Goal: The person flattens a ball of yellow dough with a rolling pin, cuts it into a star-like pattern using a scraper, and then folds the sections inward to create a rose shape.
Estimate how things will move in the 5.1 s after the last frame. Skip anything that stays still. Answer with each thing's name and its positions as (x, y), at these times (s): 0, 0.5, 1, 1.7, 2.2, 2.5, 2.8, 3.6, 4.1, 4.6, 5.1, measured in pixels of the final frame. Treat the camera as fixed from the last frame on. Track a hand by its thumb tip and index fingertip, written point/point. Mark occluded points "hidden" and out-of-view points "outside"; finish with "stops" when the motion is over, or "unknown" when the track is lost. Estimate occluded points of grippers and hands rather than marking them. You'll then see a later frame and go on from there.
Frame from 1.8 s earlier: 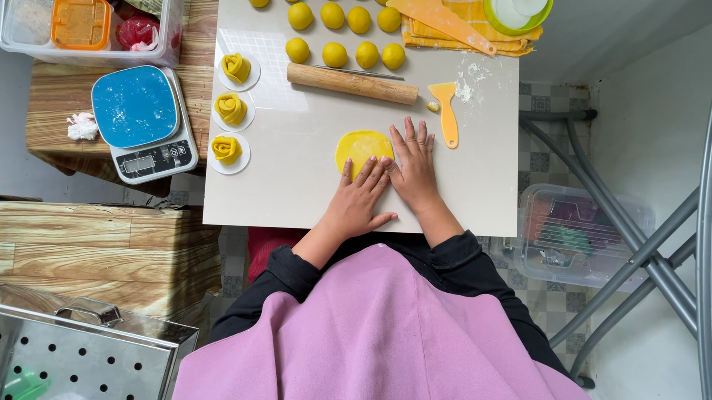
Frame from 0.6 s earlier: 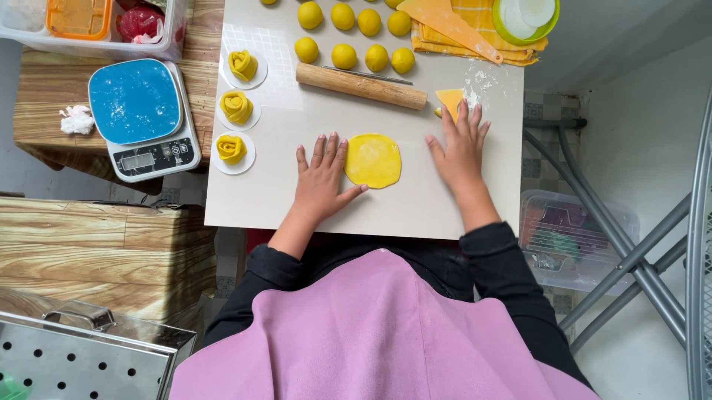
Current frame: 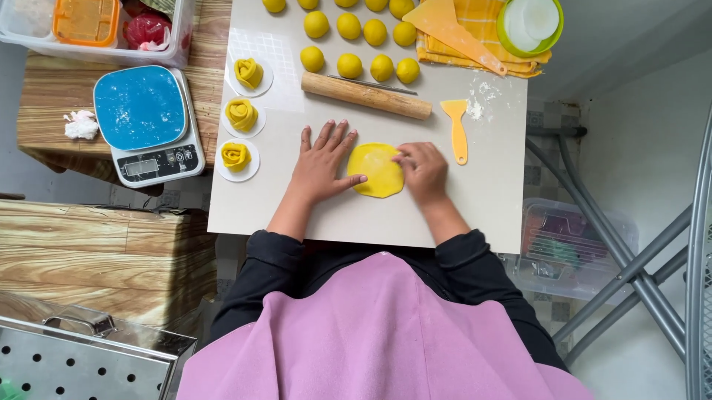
tiny yellow dough piece: hidden hidden hidden (407, 150) (419, 148) (414, 145) (406, 155) (402, 159) (387, 161) (372, 162) (378, 170)
right hand: (391, 158)/(398, 150) (397, 149)/(395, 139) (398, 149)/(394, 152) (412, 149)/(401, 143) (414, 145)/(414, 139) (415, 145)/(408, 132) (412, 147)/(400, 139) (400, 153)/(396, 156) (378, 165)/(374, 157) (377, 167)/(375, 159) (382, 171)/(378, 167)

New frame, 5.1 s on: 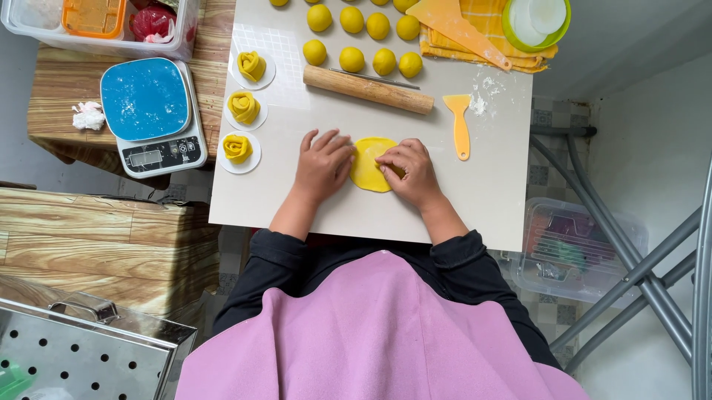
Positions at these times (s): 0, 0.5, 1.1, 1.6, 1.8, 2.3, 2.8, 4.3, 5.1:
small orange plastic scraper: (461, 123) (461, 123) (461, 123) (461, 123) (461, 123) (461, 123) (456, 125) (473, 139) (472, 141)
left hand: (354, 157)/(354, 150) (372, 168)/(371, 161) (374, 170)/(371, 163) (374, 168)/(370, 163) (375, 169)/(370, 164) (378, 172)/(372, 162) (375, 168)/(370, 156) (374, 173)/(371, 147) (389, 188)/(380, 145)
right hand: (382, 165)/(378, 161) (379, 165)/(379, 164) (391, 162)/(385, 162) (393, 164)/(382, 166) (392, 167)/(383, 167) (410, 156)/(401, 155) (459, 143)/(475, 144) (471, 141)/(470, 134) (469, 142)/(470, 135)

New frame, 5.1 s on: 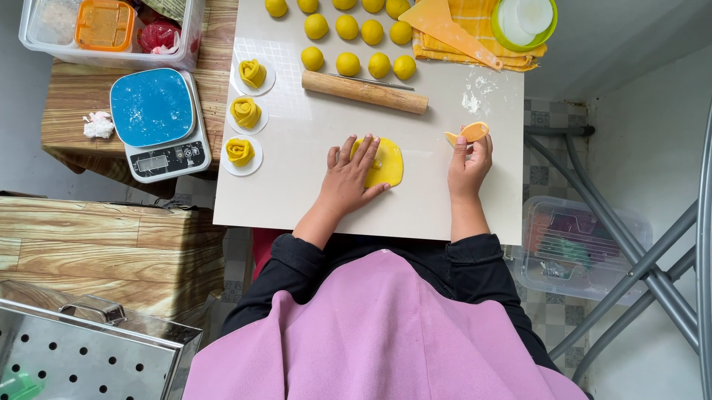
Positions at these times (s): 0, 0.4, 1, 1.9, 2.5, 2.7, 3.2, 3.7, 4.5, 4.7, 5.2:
small orange plastic scraper: (467, 136) (466, 136) (466, 136) (404, 154) (395, 159) (393, 158) (393, 159) (390, 159) (409, 169) (419, 176) (423, 139)
left hand: (388, 184)/(378, 142) (388, 185)/(378, 146) (379, 175)/(372, 146) (368, 170)/(369, 166) (367, 168)/(371, 162) stops
right hand: (464, 136)/(465, 129) (464, 137)/(463, 130) (463, 136)/(463, 130) (400, 157)/(404, 149) (393, 166)/(395, 159) (391, 165)/(393, 159) (388, 164)/(392, 159) (385, 163)/(387, 159) (402, 173)/(403, 172) (412, 180)/(413, 177) (410, 136)/(418, 138)

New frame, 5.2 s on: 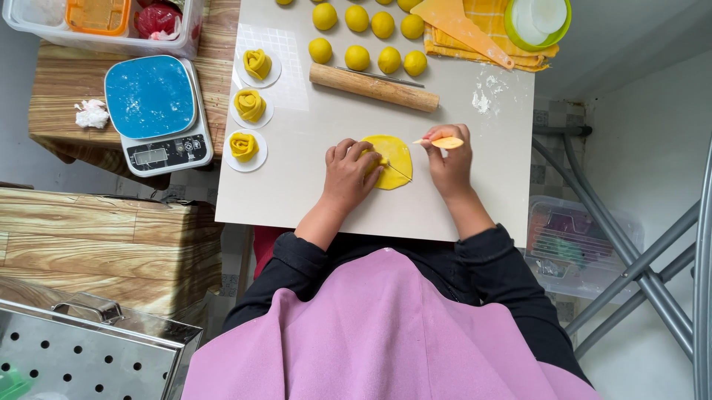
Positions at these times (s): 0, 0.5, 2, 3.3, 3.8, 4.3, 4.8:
small orange plastic scraper: (438, 142) (427, 137) (407, 143) (441, 129) stops
left hand: (379, 166)/(378, 159) (380, 166)/(377, 164) (377, 166)/(377, 163) (378, 164)/(374, 142) stops
right hand: (423, 138)/(431, 141) (417, 134)/(432, 111) (400, 147)/(413, 115) (428, 126)/(463, 101) (429, 128)/(450, 105) stops

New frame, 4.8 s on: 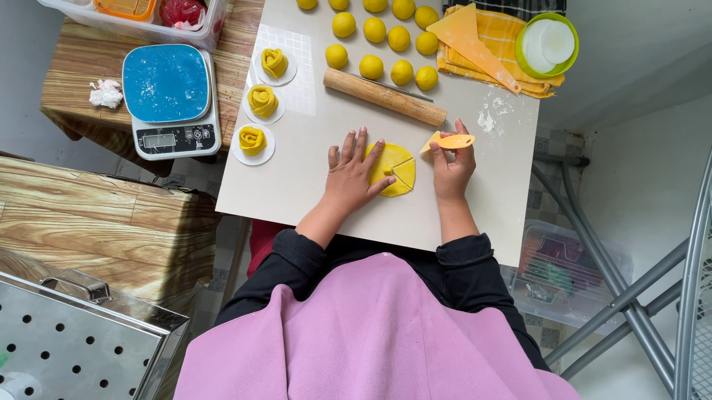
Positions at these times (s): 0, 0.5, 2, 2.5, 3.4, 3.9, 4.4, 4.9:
small orange plastic scraper: (445, 142) (444, 145) (396, 148) (390, 132) (354, 147) (345, 169) (349, 157) (357, 148)
left hand: (394, 178)/(381, 144) (397, 186)/(383, 147) (371, 185)/(362, 153) (373, 183)/(364, 151) (353, 167)/(335, 138) (355, 169)/(353, 165) (357, 162)/(353, 161) (367, 155)/(365, 155)
right hand: (434, 142)/(459, 122) (434, 144)/(456, 128) (384, 154)/(389, 140) (379, 142)/(384, 129) (347, 144)/(344, 138) (396, 143)/(400, 129) (432, 122)/(432, 116) (432, 123)/(432, 119)

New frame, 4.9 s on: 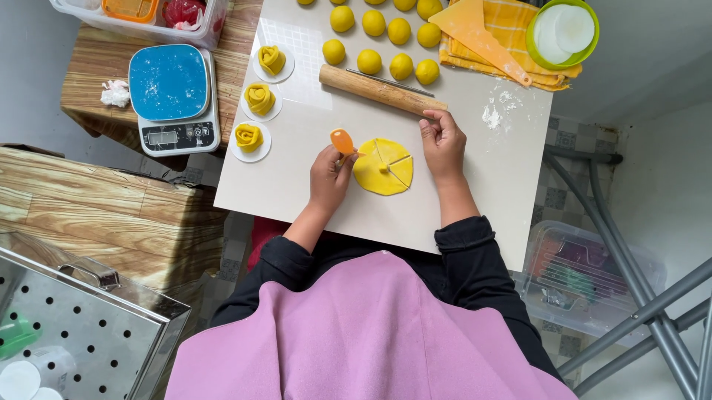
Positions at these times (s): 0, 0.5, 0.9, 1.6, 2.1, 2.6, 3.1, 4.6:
small orange plastic scraper: (345, 146) (346, 143) (358, 152) (372, 162) (374, 155) (358, 151) (349, 150) (397, 186)
left hand: (356, 152)/(354, 153) (358, 154)/(357, 156) (364, 159)/(364, 159) (370, 164)/(371, 159) (368, 159)/(369, 157) (358, 155)/(357, 155) (349, 155)/(348, 155) (382, 206)/(377, 173)
right hand: (426, 120)/(426, 115) (425, 120)/(424, 116) (423, 119)/(422, 116) (422, 121)/(421, 116) (420, 121)/(420, 117) (422, 120)/(421, 116) (420, 121)/(421, 116) (386, 187)/(394, 175)

